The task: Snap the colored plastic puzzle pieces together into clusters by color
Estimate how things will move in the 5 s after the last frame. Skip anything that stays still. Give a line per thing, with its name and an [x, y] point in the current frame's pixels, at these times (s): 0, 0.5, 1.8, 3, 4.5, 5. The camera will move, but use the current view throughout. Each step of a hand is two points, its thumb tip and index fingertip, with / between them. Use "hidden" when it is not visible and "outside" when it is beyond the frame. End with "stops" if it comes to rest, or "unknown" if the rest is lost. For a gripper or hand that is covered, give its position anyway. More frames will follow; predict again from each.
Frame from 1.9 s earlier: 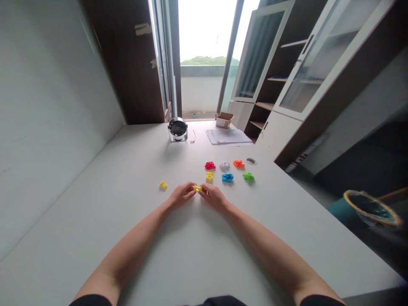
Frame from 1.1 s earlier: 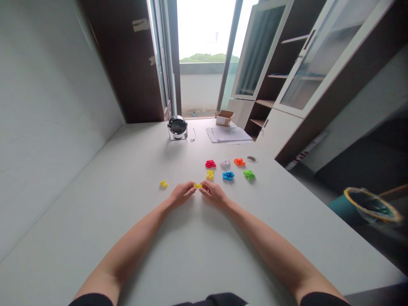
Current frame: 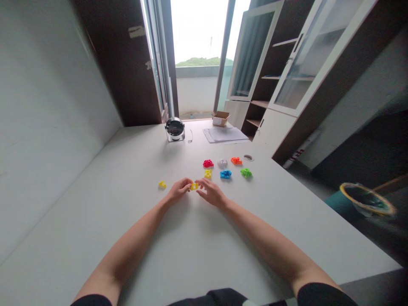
yellow plastic puzzle piece: [194, 186] [196, 186] [207, 178] stops
yellow plastic puzzle piece: [162, 184] [162, 184] hidden [183, 190] [196, 193] [197, 190]
left hand: [192, 185]/[194, 186] [192, 185]/[195, 187] [178, 188]/[189, 185] [182, 183]/[183, 183] [194, 191]/[194, 194] [195, 194]/[196, 192]
right hand: [198, 191]/[196, 185] [198, 189]/[199, 189] [210, 181]/[210, 181] [202, 189]/[201, 192] [198, 193]/[198, 192] [199, 191]/[199, 190]

